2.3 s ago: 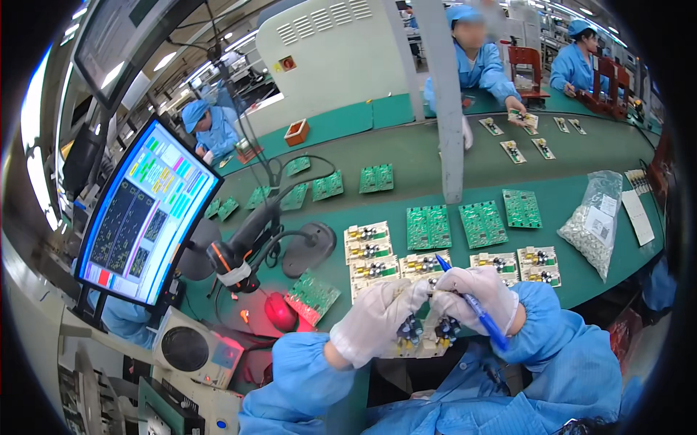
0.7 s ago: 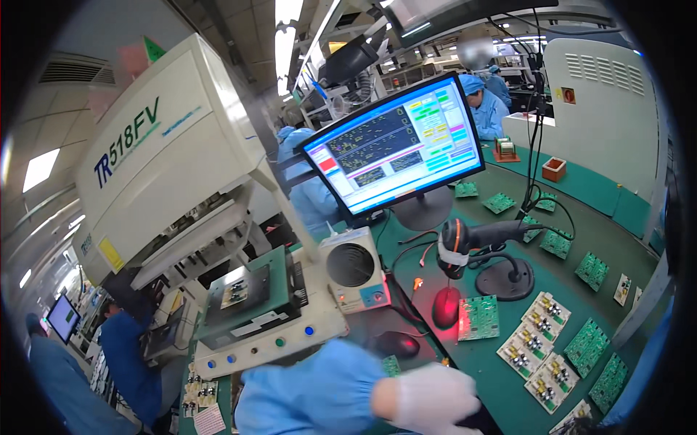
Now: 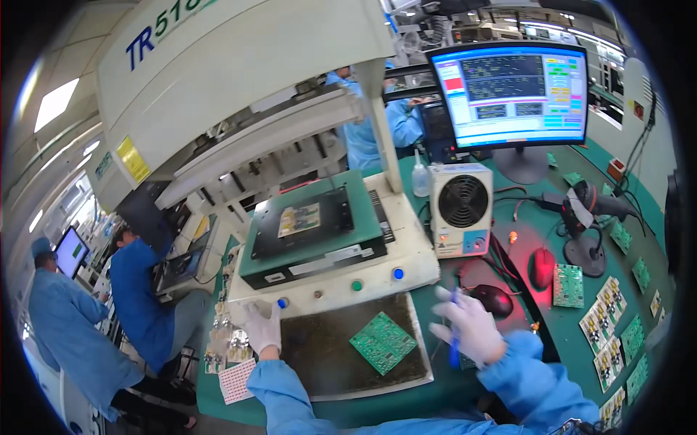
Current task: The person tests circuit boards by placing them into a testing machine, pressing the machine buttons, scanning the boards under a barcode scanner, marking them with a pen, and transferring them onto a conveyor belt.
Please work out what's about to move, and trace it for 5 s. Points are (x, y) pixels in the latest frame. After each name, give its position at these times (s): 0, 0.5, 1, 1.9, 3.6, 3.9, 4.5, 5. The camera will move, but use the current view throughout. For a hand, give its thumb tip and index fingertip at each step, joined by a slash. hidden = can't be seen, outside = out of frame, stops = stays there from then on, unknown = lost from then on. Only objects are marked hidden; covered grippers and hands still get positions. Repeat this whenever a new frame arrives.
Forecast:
blue pen: (454, 332) (416, 308) (415, 303) (422, 300) (651, 293) (648, 308) (631, 358) (594, 424)
cream circuit board with green underside: (641, 274) (641, 274) (641, 274) (641, 274) (647, 278) (651, 293) (631, 326) (588, 376)
left hand: (278, 305)/(253, 303) (281, 302)/(262, 306) (281, 302)/(260, 306) (284, 313)/(264, 306) (340, 354)/(334, 336) (346, 356)/(332, 335) (348, 361)/(328, 343) (402, 355)/(386, 314)
right hand: (442, 327)/(449, 311) (410, 305)/(415, 291) (412, 300)/(419, 293) (412, 301)/(421, 287) (652, 290)/(655, 284) (646, 296)/(647, 291) unknown

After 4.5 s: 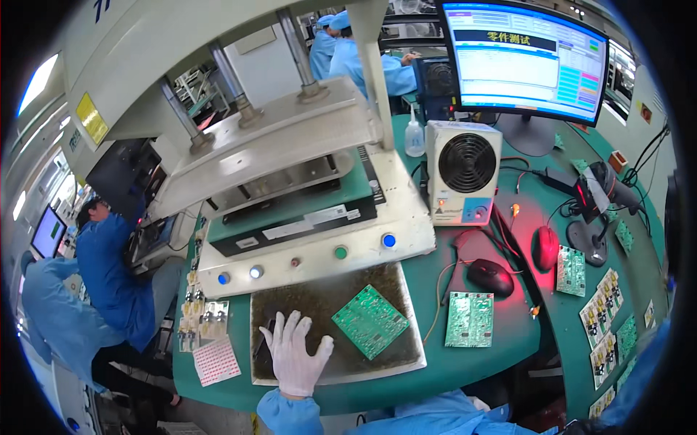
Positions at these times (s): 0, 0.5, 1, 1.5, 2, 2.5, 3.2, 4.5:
blue pen: (625, 360) (587, 428) (564, 394) (505, 366) (431, 360) (382, 329) (391, 274) (399, 274)
cream circuit board with green underside: (625, 323) (585, 376) (528, 356) (439, 338) (397, 344) (394, 344) stops
green circuit board: (370, 322) (369, 311) (382, 299) (381, 293) stops
left hand: (328, 343)/(306, 323) (387, 338)/(369, 291) (392, 332)/(379, 286) (418, 344)/(421, 321) (392, 347)/(397, 339) (253, 284)/(237, 276) (250, 276)/(246, 281) (250, 278)/(247, 287)

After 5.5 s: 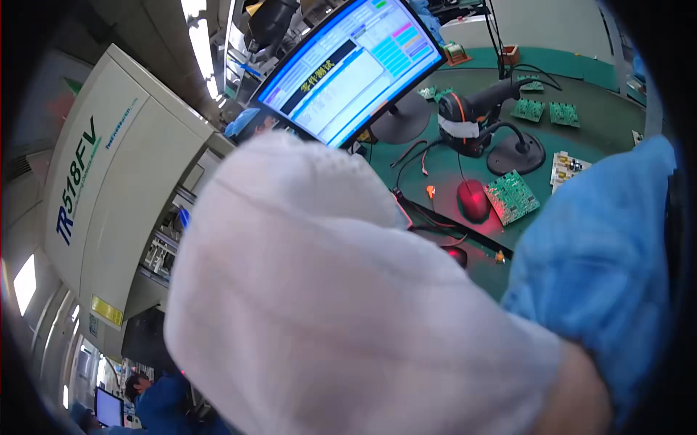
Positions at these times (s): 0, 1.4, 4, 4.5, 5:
blue pen: hidden (606, 270) (514, 363) (408, 364) (394, 325)
cream circuit board with green underside: (396, 361) (396, 361) (396, 361) (398, 366) (373, 329)
left hand: (271, 373)/(261, 372) (279, 358)/(270, 355) (264, 350)/(255, 348) (255, 297)/(247, 290) (234, 300)/(228, 294)
right hand: (322, 311)/(335, 302) (596, 266)/(608, 244) (477, 358)/(490, 309) (409, 379)/(387, 350) (395, 356)/(364, 307)

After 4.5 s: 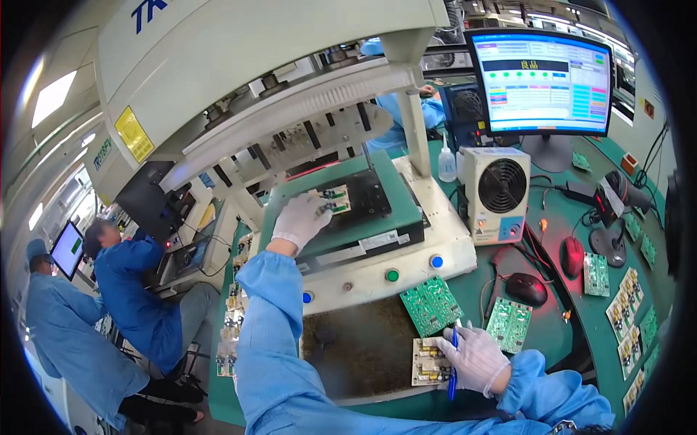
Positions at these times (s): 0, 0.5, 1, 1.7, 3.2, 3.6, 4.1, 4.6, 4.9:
blue pen: (453, 364) (497, 324) (344, 196) (334, 206) (437, 296) (435, 295) (387, 358) (438, 336) (597, 339)
cream circuit board with metal connectors: (330, 201) (318, 195) (390, 349) (389, 351) (389, 351) (389, 351) (381, 351) (416, 337) (579, 262)
cream circuit board with green underside: (438, 361) (466, 316) (328, 200) (323, 207) (327, 205) hidden hidden hidden hidden
left hand: (327, 212)/(319, 200) (305, 204)/(301, 193) (384, 373)/(387, 359) (316, 360)/(311, 350) (295, 319)/(281, 315) (293, 320)/(280, 316) (313, 338)/(294, 325) (427, 352)/(422, 334) (576, 273)/(579, 257)
right hand: (443, 379)/(442, 341) (473, 355)/(479, 292) (338, 219)/(328, 183) (333, 218)/(325, 197) (429, 294)/(436, 278) (427, 294)/(440, 279) (383, 355)/(374, 331) (423, 352)/(425, 328) (577, 326)/(600, 299)

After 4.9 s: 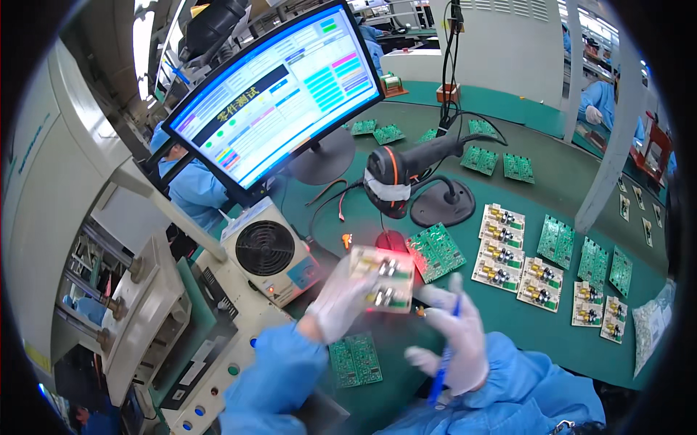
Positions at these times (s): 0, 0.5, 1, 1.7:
blue pen: (445, 356) (514, 331) (521, 333) (524, 324)
cream circuit board with metal connectors: (381, 279) (401, 249) (405, 251) (464, 321)
left hand: (385, 291)/(389, 264) (389, 249)/(393, 234) (395, 250)/(397, 237) (461, 327)/(458, 302)
right hand: (408, 355)/(422, 316) (490, 318)/(503, 299) (503, 318)/(508, 296) (493, 302)/(497, 309)

